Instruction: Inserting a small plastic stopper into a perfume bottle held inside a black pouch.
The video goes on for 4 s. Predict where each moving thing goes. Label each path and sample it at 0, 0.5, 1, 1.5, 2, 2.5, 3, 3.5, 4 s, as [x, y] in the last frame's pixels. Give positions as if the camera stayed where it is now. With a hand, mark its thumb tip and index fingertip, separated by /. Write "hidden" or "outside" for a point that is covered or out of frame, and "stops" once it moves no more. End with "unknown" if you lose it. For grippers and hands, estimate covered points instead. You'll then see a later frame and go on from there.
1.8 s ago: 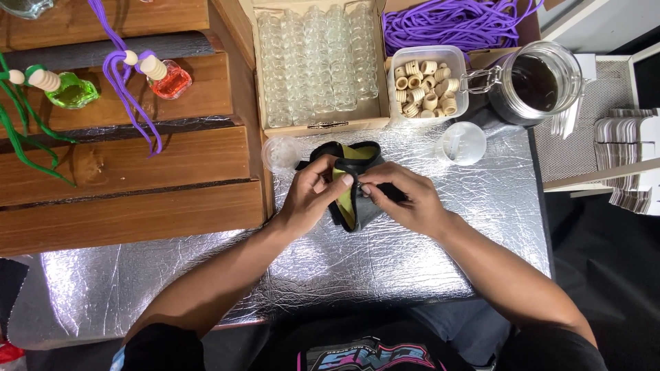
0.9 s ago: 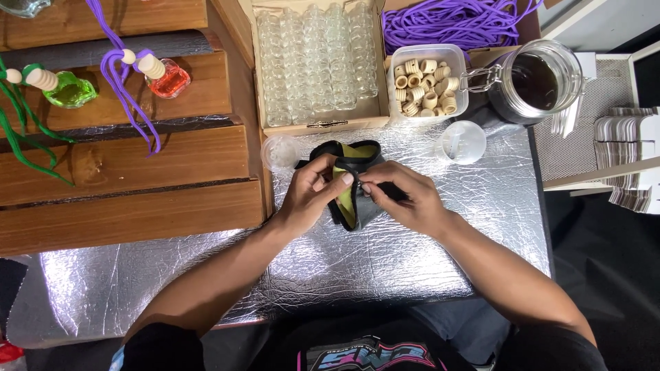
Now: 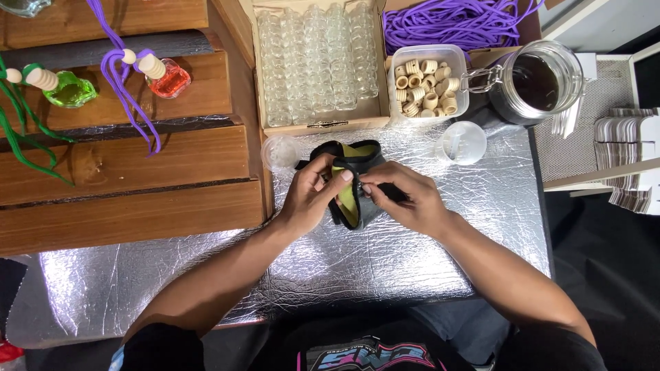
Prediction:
left hand: [349, 175]/[350, 171] [359, 187]/[356, 164] [351, 177]/[350, 173] [358, 189]/[356, 167] [348, 175]/[350, 175] [353, 179]/[354, 170] [355, 184]/[356, 168] [347, 172]/[350, 177] [358, 186]/[358, 166]
right hand: [366, 186]/[358, 180] [371, 178]/[366, 170] [365, 184]/[360, 177] [371, 178]/[366, 169] [368, 181]/[363, 172] [371, 180]/[366, 167] [373, 178]/[368, 165] [370, 181]/[366, 170] [374, 177]/[370, 167]

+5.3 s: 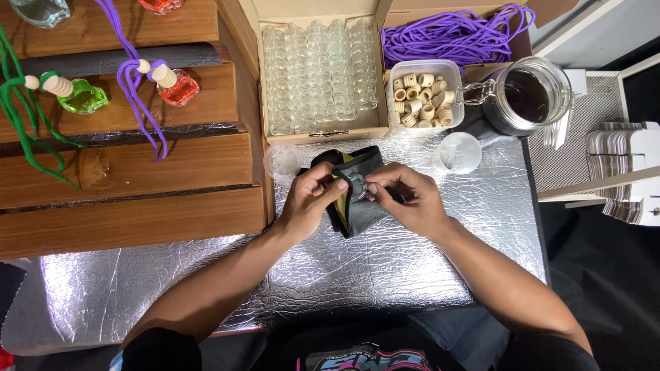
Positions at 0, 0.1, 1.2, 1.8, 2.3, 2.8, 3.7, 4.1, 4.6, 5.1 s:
small clear glass bottle: [362, 189] [360, 189] [361, 186] [361, 189] [364, 187] [362, 184] [358, 178] [359, 173] [360, 179] [361, 181]
left hand: [347, 180]/[351, 179] [347, 178]/[352, 180] [360, 193]/[355, 177] [353, 186]/[352, 177] [356, 190]/[352, 177] [350, 184]/[352, 175] [344, 174]/[348, 171] [348, 181]/[352, 174] [348, 182]/[354, 176] [350, 186]/[355, 179]
right hand: [371, 188]/[367, 175] [371, 190]/[367, 178] [367, 190]/[363, 181] [368, 190]/[364, 182] [369, 186]/[369, 179] [372, 183]/[367, 174] [373, 178]/[368, 168] [377, 175]/[371, 169] [375, 179]/[370, 174] [374, 180]/[368, 176]

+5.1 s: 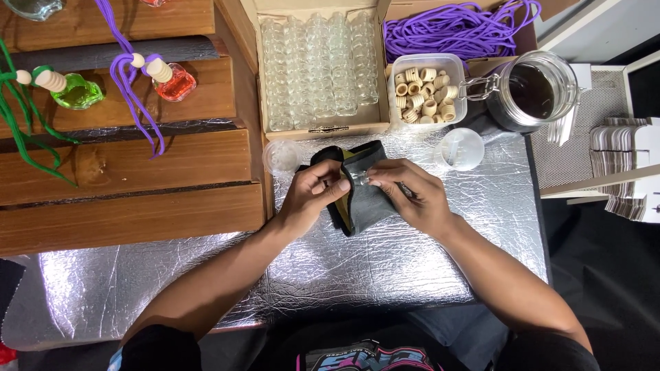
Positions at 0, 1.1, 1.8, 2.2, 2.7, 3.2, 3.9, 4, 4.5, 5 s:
right hand: [375, 177]/[368, 174] [376, 177]/[372, 173] [373, 183]/[367, 177] [372, 180]/[366, 174] [373, 180]/[369, 171] [368, 190]/[363, 181] [367, 187]/[364, 180] [365, 191]/[359, 184] [366, 190]/[362, 184] [369, 188]/[365, 181]

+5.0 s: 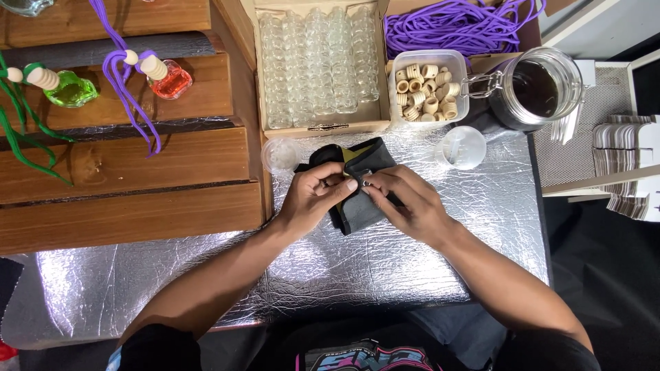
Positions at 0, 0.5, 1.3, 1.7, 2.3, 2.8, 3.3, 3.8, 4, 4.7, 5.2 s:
left hand: [356, 186]/[360, 175] [357, 183]/[358, 173] [356, 181]/[357, 164] [347, 176]/[351, 167] [344, 175]/[347, 178] [353, 180]/[347, 176] [354, 183]/[352, 173] [344, 175]/[341, 178] [352, 184]/[348, 174] [353, 186]/[350, 174] [348, 179]/[346, 180]
right hand: [369, 188]/[365, 180] [367, 186]/[361, 175] [374, 178]/[369, 170] [376, 178]/[371, 172] [374, 182]/[368, 173] [371, 185]/[366, 178] [371, 185]/[368, 177] [369, 188]/[365, 184] [371, 187]/[367, 183] [370, 188]/[368, 188] [366, 195]/[364, 196]

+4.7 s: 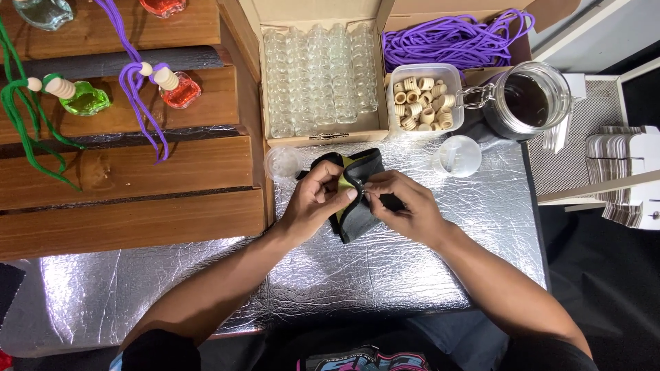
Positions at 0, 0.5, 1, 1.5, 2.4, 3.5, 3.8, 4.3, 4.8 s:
left hand: [353, 192]/[350, 181] [348, 186]/[346, 187] [357, 197]/[352, 177] [349, 184]/[350, 182] [348, 182]/[351, 183] [345, 175]/[353, 176] [340, 175]/[350, 172] [349, 187]/[354, 177] [357, 190]/[361, 180]
right hand: [370, 194]/[368, 195] [366, 201]/[364, 202] [370, 194]/[367, 193] [366, 200]/[366, 201] [366, 201]/[368, 203] [367, 193]/[364, 184] [372, 184]/[367, 176] [370, 193]/[362, 190] [368, 195]/[361, 188]

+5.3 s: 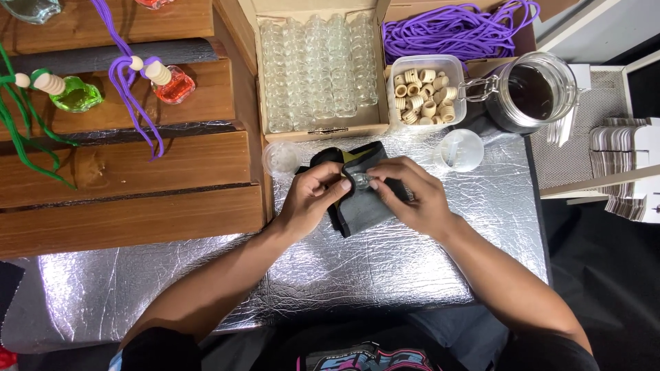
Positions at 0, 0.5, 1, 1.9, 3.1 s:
dark gray cloth with yellow lining: [357, 191] [355, 192] [354, 192] [357, 194] [359, 221]
small clear glass bottle: [362, 181] [360, 183] [360, 182] [366, 171] [370, 159]
left hand: [351, 184]/[356, 176] [354, 191]/[356, 181] [361, 198]/[355, 177] [330, 185]/[338, 171] [367, 217]/[364, 210]
right hand: [371, 180]/[366, 171] [368, 184]/[365, 175] [369, 183]/[368, 173] [380, 170]/[381, 160] [373, 158]/[371, 148]

